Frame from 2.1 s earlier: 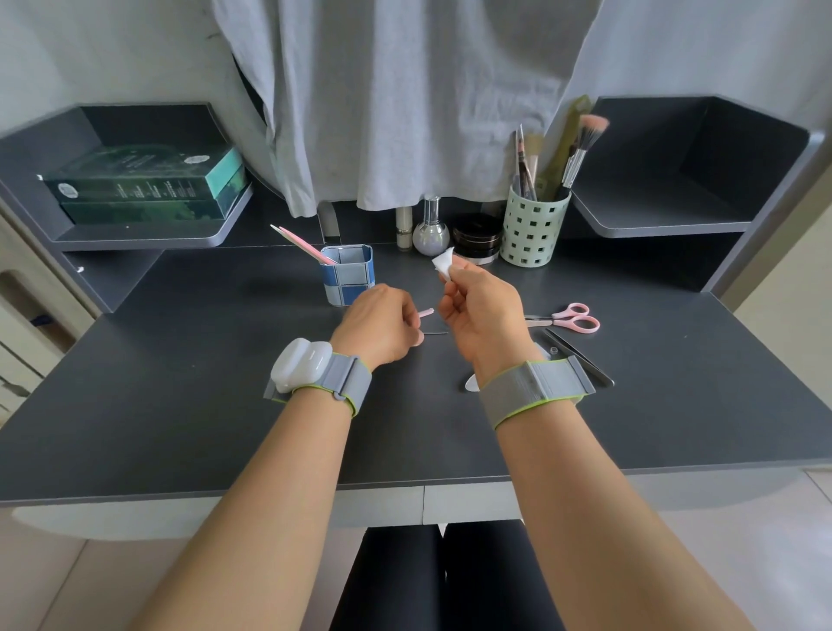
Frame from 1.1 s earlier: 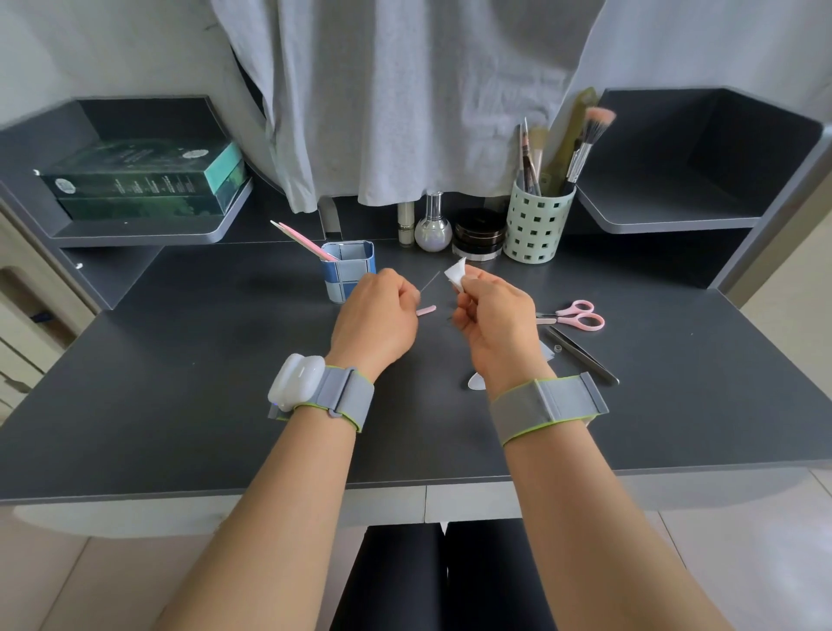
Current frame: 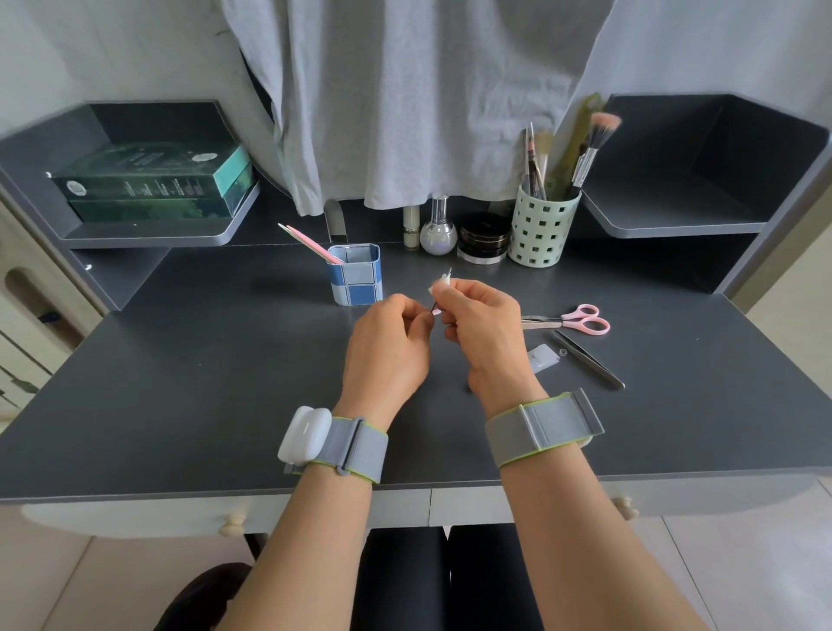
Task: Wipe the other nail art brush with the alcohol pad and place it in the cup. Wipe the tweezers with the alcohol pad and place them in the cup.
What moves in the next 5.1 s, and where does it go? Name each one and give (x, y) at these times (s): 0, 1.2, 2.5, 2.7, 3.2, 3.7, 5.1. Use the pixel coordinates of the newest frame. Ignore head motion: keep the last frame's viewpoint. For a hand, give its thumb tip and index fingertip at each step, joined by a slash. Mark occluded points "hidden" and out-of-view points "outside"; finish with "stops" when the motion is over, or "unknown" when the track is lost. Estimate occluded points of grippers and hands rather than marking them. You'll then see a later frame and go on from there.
white alcohol pad: (443, 281) (437, 287) (422, 302) (427, 305) (425, 284) (410, 269) (437, 267)
thin metal nail art tool: (439, 294) (438, 287) (410, 275) (390, 274) (383, 266) (350, 233) hidden
left hand: (426, 308)/(423, 314) (431, 301)/(425, 310) (399, 237)/(404, 250) (371, 228)/(375, 239) (358, 221)/(362, 230) (335, 213)/(336, 216) (383, 242)/(389, 243)
right hand: (437, 282)/(434, 293) (431, 290)/(426, 300) (418, 304)/(415, 317) (421, 305)/(420, 322) (421, 283)/(417, 301) (405, 271)/(403, 285) (432, 271)/(431, 283)

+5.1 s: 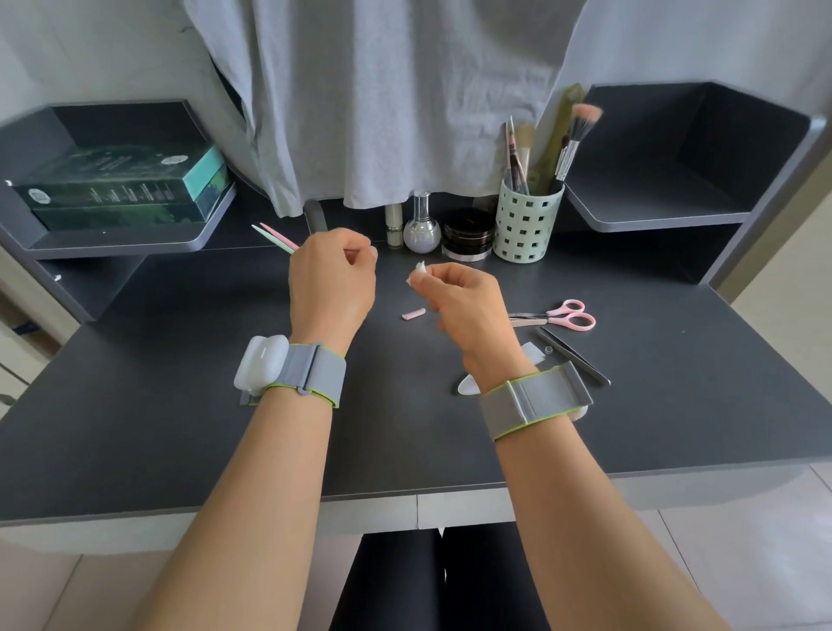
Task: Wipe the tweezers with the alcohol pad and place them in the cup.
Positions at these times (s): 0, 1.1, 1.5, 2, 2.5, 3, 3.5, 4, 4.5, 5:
white alcohol pad: (420, 268) (501, 284) (520, 280) (541, 279) (532, 279) (507, 284) (467, 279) (448, 279) (445, 279) (461, 266)
pink curved tweezers: (519, 323) (519, 323) (519, 323) (536, 326) (525, 320) (494, 295) (474, 299) (452, 305) (447, 311) (455, 296)
left hand: (363, 244)/(370, 244) (434, 302)/(433, 302) (474, 316)/(474, 310) (490, 319)/(492, 316) (478, 311)/(479, 315) (457, 302)/(453, 303) (456, 304)/(451, 306) (415, 277)/(424, 278) (415, 280)/(423, 284) (448, 305)/(447, 312)
right hand: (415, 272)/(414, 284) (496, 285)/(494, 298) (517, 280)/(512, 293) (536, 279)/(530, 292) (527, 278)/(523, 291) (503, 286)/(499, 294) (459, 283)/(456, 291) (441, 285)/(439, 290) (437, 285)/(433, 291) (457, 274)/(447, 275)

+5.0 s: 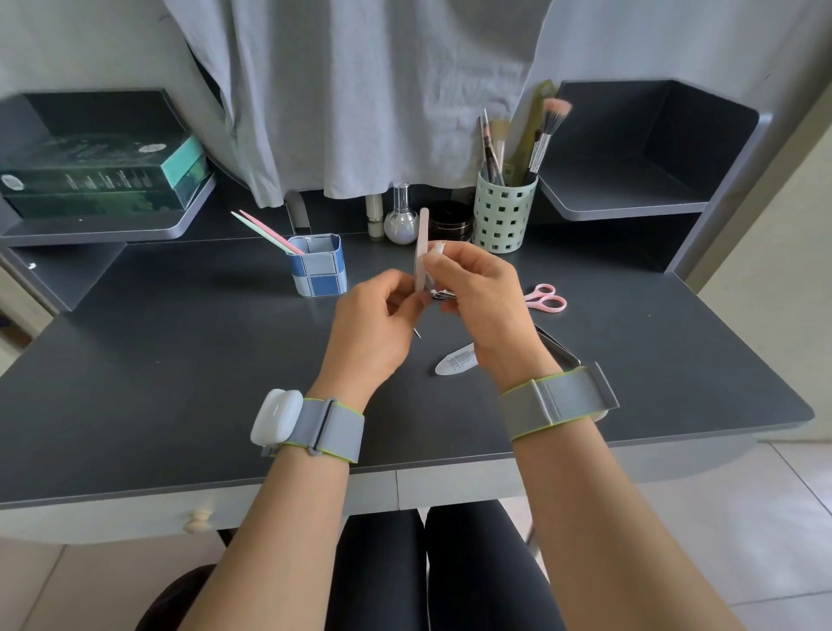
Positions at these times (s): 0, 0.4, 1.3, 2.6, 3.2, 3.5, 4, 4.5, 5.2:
white alcohol pad: (435, 250) (425, 259) (427, 252) (405, 274) (412, 290) (409, 297) (400, 306) (392, 307) (392, 303)
pink curved tweezers: (421, 267) (421, 274) (419, 278) (394, 271) (387, 282) (388, 285) (382, 288) (383, 287) (370, 260)
left hand: (423, 289)/(423, 296) (425, 295)/(431, 301) (422, 299)/(428, 307) (387, 251)/(390, 265) (371, 247)/(377, 263) (371, 245)/(376, 261) (368, 245)/(372, 259) (366, 247)/(370, 262) (348, 225)/(359, 239)
right hand: (432, 258)/(421, 259) (426, 264)/(411, 260) (427, 256)/(412, 258) (409, 276)/(392, 278) (418, 285)/(412, 289) (413, 292)/(406, 301) (405, 295)/(397, 307) (392, 298)/(394, 306) (396, 293)/(395, 304)

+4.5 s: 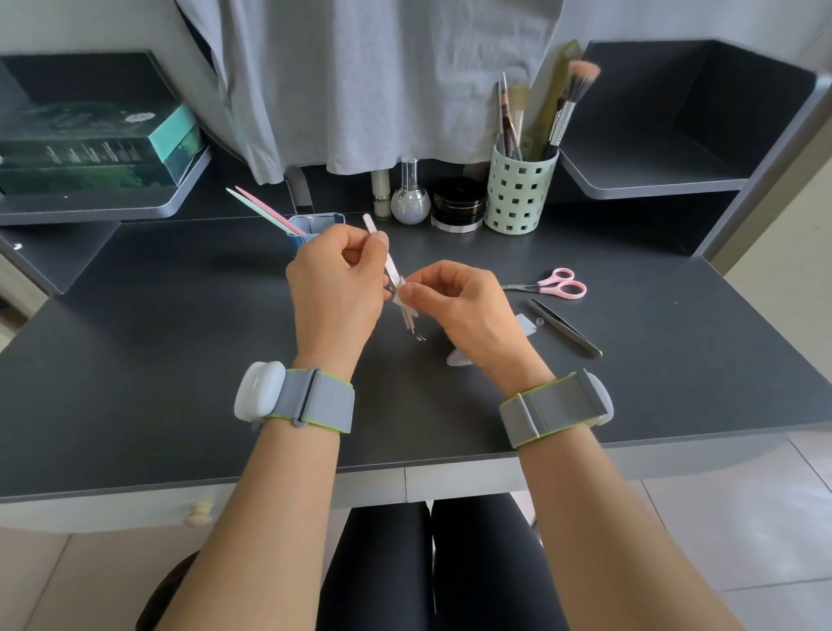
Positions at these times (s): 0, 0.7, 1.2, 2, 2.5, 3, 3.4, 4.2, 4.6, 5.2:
white alcohol pad: (400, 293) (400, 288) (399, 288) (412, 278) (402, 273) (403, 274) (406, 272) (434, 272) (440, 274) (467, 268)
pink curved tweezers: (393, 273) (378, 244) (364, 236) (375, 236) (374, 246) (393, 259) (396, 262) (388, 263) (386, 264) (371, 267)
left hand: (373, 228)/(378, 245) (354, 203)/(365, 219) (332, 194)/(343, 211) (335, 211)/(346, 227) (331, 231)/(343, 242) (353, 249)/(360, 259) (353, 257)/(364, 265) (344, 258)/(354, 265) (342, 259)/(354, 267) (325, 260)/(337, 264)
right hand: (401, 283)/(402, 292) (405, 278)/(404, 290) (402, 281)/(400, 297) (411, 277)/(414, 290) (399, 284)/(396, 281) (400, 275)/(404, 279) (404, 276)/(406, 280) (430, 276)/(440, 273) (443, 279)/(450, 285) (466, 274)/(476, 286)

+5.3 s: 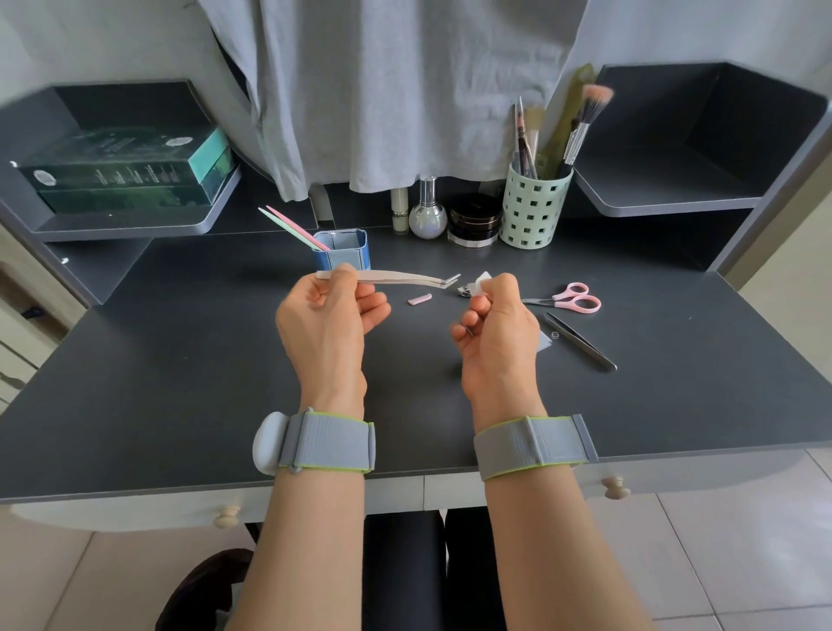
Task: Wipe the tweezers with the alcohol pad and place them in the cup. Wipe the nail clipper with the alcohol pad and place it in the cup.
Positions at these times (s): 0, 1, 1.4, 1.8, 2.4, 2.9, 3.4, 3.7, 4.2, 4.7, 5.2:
white alcohol pad: (480, 282) (436, 266) (435, 269) (437, 266) (446, 265) (494, 268) (556, 283) (583, 284) (592, 283) (602, 275) (590, 274)
pink curved tweezers: (385, 276) (308, 213) (327, 230) (338, 232) (325, 236) stops
silver straight tweezers: (582, 341) (582, 341) (582, 341) (582, 341) (582, 341) (582, 341) (582, 341) (582, 341) (570, 317) (577, 304) (569, 270)
left hand: (344, 271)/(354, 276) (286, 203)/(293, 206) (315, 218)/(324, 220) (325, 220)/(331, 220) (329, 227)/(308, 202) (410, 226)/(416, 217) (507, 284)/(517, 272) (542, 313)/(558, 297) (561, 317)/(571, 322) (565, 307)/(569, 307) (526, 279)/(530, 281)
right hand: (478, 288)/(487, 300) (434, 275)/(434, 274) (432, 277)/(434, 277) (434, 274)/(438, 274) (442, 273)/(445, 274) (490, 277)/(494, 277) (549, 290)/(557, 293) (576, 292)/(584, 296) (584, 292)/(593, 295) (591, 283)/(598, 288) (583, 282)/(586, 282)

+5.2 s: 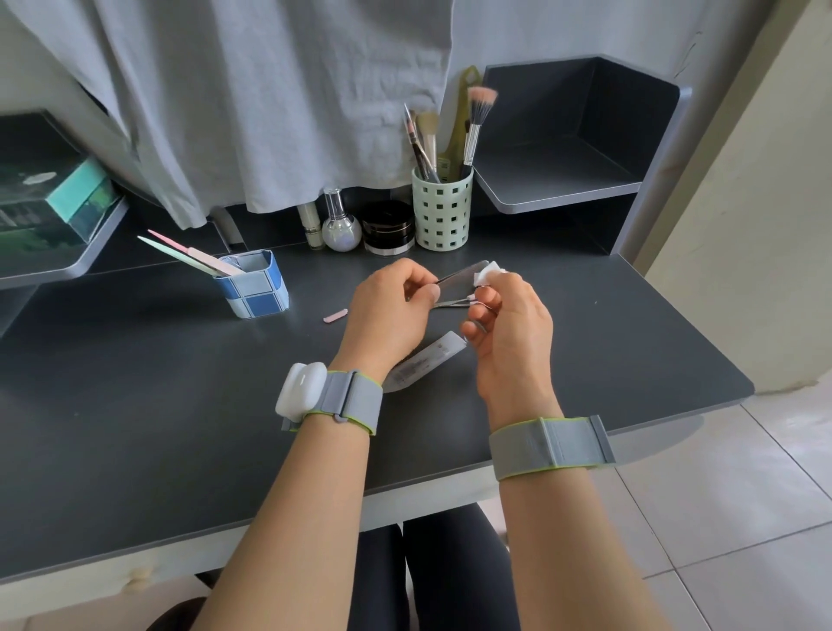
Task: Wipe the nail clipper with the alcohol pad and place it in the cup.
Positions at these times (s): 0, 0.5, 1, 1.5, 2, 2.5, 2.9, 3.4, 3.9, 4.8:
white alcohol pad: (487, 273) (426, 289) (391, 291) (401, 290) (413, 287) (371, 287) (355, 285) (349, 299) (350, 298) (338, 299)
silver straight tweezers: (452, 276) (406, 275) (376, 279) (364, 308) (362, 316) (342, 284) (322, 286) (295, 302) (280, 297) (283, 293)
left hand: (432, 285)/(437, 285) (394, 283)/(401, 283) (376, 292)/(382, 294) (370, 313)/(377, 313) (372, 320)/(379, 322) (355, 298)/(364, 303) (331, 292)/(356, 291) (324, 270)/(330, 278) (295, 270)/(309, 287) (284, 282)/(297, 287)
right hand: (483, 282)/(485, 282) (427, 291)/(424, 291) (390, 291)/(383, 295) (401, 285)/(392, 300) (414, 285)/(406, 296) (370, 289)/(361, 304) (357, 278)/(359, 289) (335, 289)/(345, 297) (346, 297)/(345, 292) (334, 295)/(343, 306)

